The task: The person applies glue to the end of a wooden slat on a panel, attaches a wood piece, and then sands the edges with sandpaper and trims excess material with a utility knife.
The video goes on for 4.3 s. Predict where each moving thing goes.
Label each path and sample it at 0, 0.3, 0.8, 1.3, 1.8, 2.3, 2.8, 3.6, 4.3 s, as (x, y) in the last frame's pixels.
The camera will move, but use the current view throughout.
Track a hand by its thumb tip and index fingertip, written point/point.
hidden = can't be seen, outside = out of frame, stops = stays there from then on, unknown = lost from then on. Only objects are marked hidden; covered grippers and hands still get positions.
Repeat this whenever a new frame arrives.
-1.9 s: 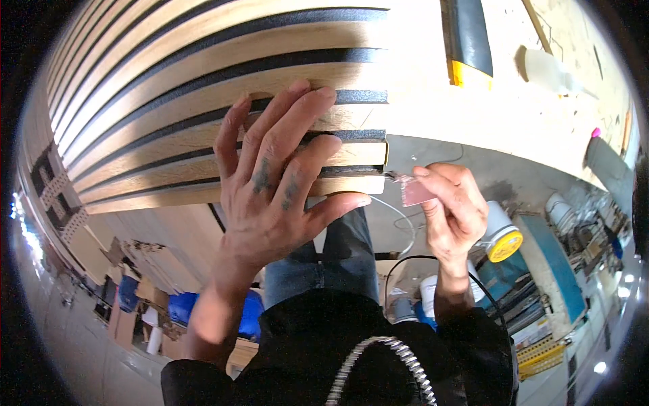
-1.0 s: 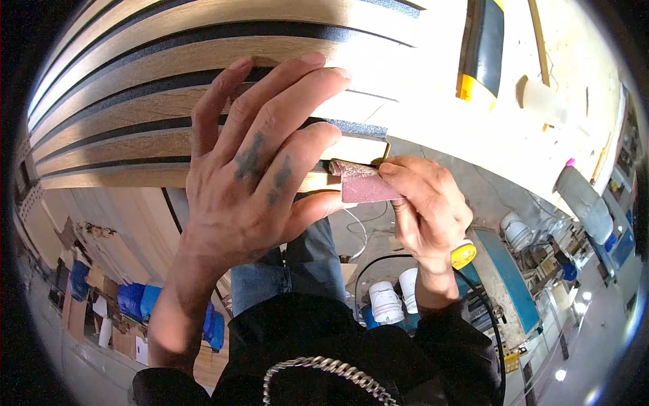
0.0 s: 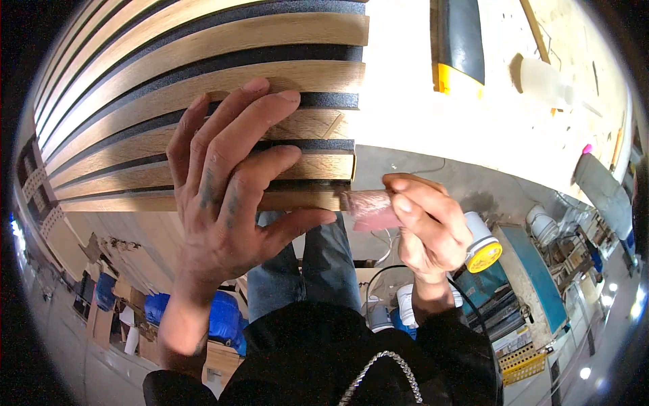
folded reddish sandpaper: (371, 209) (365, 203) (331, 202) (363, 202) (309, 231) (493, 235) (463, 247) (450, 256) (400, 250)
left hand: (323, 211)/(290, 146) (323, 212)/(288, 148) (327, 215)/(291, 149) (326, 212)/(293, 152) (323, 212)/(290, 151) (321, 206)/(357, 192) (282, 199)/(298, 178) (288, 261)/(295, 227) (291, 214)/(325, 201)
right hand: (375, 212)/(381, 206) (380, 211)/(380, 195) (369, 209)/(362, 192) (371, 213)/(374, 195) (357, 246)/(356, 225) (488, 244)/(496, 230) (461, 257)/(465, 239) (446, 261)/(448, 247) (397, 263)/(399, 233)

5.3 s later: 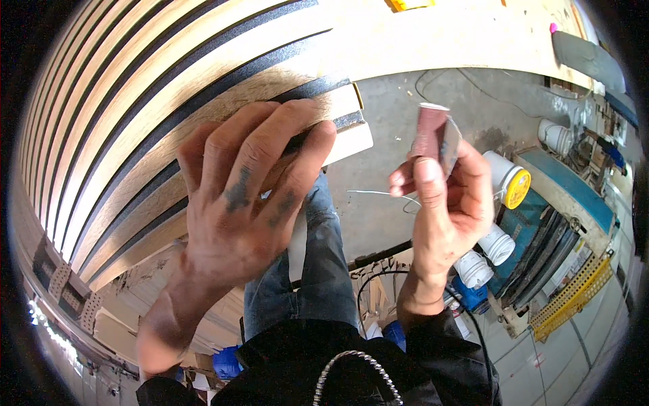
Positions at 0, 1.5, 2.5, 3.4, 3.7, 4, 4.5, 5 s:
folded reddish sandpaper: (434, 137) (388, 139) (448, 176) (494, 10) stops
yellow and black utility knife: (410, 4) (410, 4) (410, 4) (410, 4) (410, 4) (410, 4) outside (405, 162)
left hand: (305, 175)/(336, 142) (308, 177)/(321, 143) (333, 214)/(373, 176) (317, 230)/(320, 202) (243, 125)/(239, 66) (265, 146)/(274, 90) (331, 167)/(321, 88) (291, 158)/(255, 103)
right hand: (421, 167)/(440, 137) (376, 156)/(386, 155) (444, 186)/(450, 190) (401, 126)/(418, 89) (349, 219)/(346, 198) (365, 225)/(381, 237) outside (393, 185)/(408, 127)

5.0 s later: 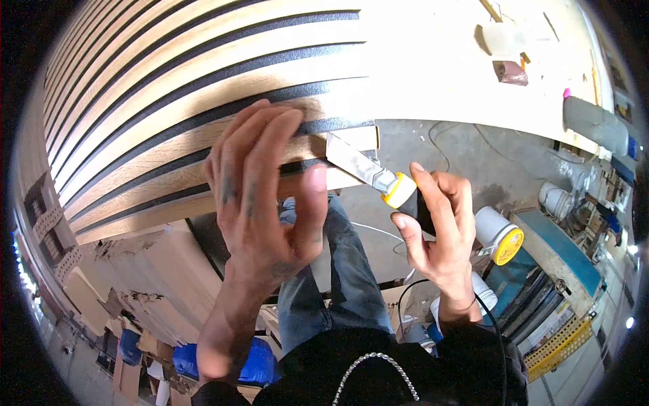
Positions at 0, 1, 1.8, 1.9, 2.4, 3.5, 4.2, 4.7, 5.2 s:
folded reddish sandpaper: (510, 73) (510, 73) (510, 73) (510, 73) (510, 73) (510, 73) (510, 73) (498, 94) (379, 174)
yellow and black utility knife: (406, 197) (411, 197) (409, 189) (414, 188) (419, 186) (412, 170) (447, 34) (437, 74) (437, 74)
left hand: (313, 171)/(298, 117) (323, 188)/(316, 149) (334, 164)/(321, 130) (336, 162)/(323, 129) (341, 160)/(329, 129) (345, 151)/(301, 127) (354, 194)/(357, 147) (325, 193)/(328, 138) (322, 224)/(283, 182)
right hand: (392, 215)/(414, 166) (400, 217)/(427, 177) (402, 209)/(425, 176) (403, 209)/(426, 175) (407, 204)/(431, 170) (404, 187)/(427, 150) (461, 58)/(473, 41) (499, 104)/(507, 85) (380, 184)/(370, 151)

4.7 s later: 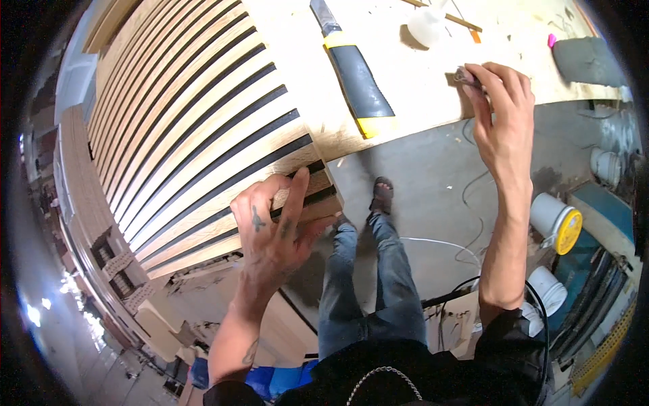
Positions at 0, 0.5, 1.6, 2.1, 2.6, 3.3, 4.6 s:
folded reddish sandpaper: (469, 78) (358, 200) (310, 215) (319, 222) (327, 209) (334, 216) (347, 186)
left hand: (328, 222)/(312, 180) (332, 247)/(288, 220) (277, 291)/(248, 251) (292, 290)/(249, 256) (287, 293)/(251, 254) (285, 294)/(255, 255) (277, 284)/(246, 258)
right hand: (474, 88)/(474, 64) (366, 207)/(351, 181) (336, 210)/(328, 215) (338, 205)/(322, 225) (345, 203)/(326, 218) (349, 206)/(334, 221) (359, 196)/(348, 178)

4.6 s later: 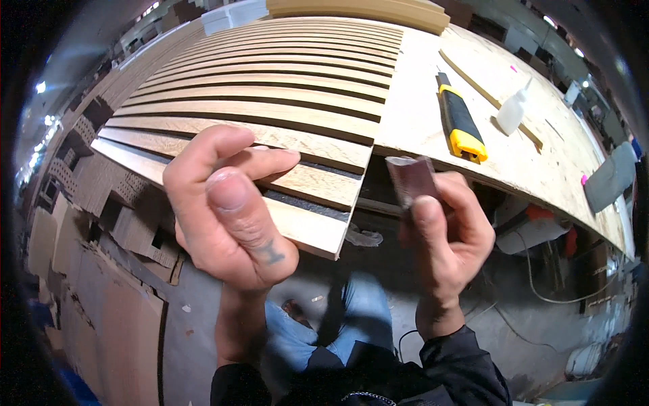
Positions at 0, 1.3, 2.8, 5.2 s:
folded reddish sandpaper: (412, 181) (287, 138) (334, 180) hidden
left hand: (225, 180)/(230, 131) (208, 173)/(220, 137) (232, 161)/(232, 123) (327, 178)/(294, 175)
right hand: (419, 201)/(416, 175) (346, 168)/(348, 145) (371, 201)/(369, 180) unknown

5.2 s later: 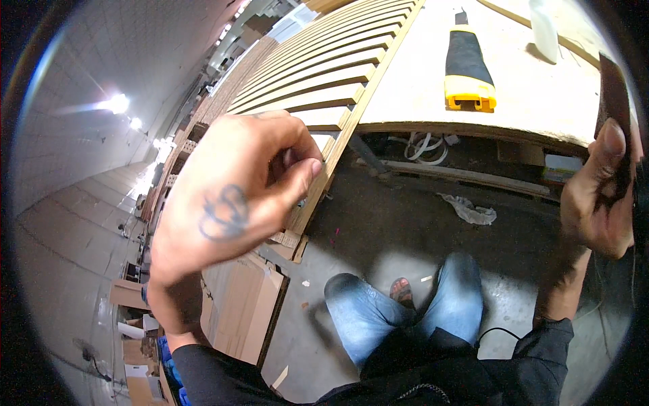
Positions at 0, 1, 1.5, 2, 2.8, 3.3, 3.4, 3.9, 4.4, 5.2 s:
folded reddish sandpaper: hidden hidden hidden hidden (532, 118) (436, 4) stops
wooden slatted panel with black grooves: (319, 73) (319, 73) (319, 73) (319, 73) (322, 95) (318, 101) (322, 99) (307, 85) (317, 50) (290, 27)
left hand: (323, 167)/(300, 169) (317, 239)/(309, 189) (290, 195)/(284, 175) (307, 196)/(319, 167) (225, 200)/(227, 180) (225, 172)/(231, 182) (235, 168)/(237, 174) (185, 110)/(204, 113) (155, 78)/(164, 86) (167, 41)/(180, 56)

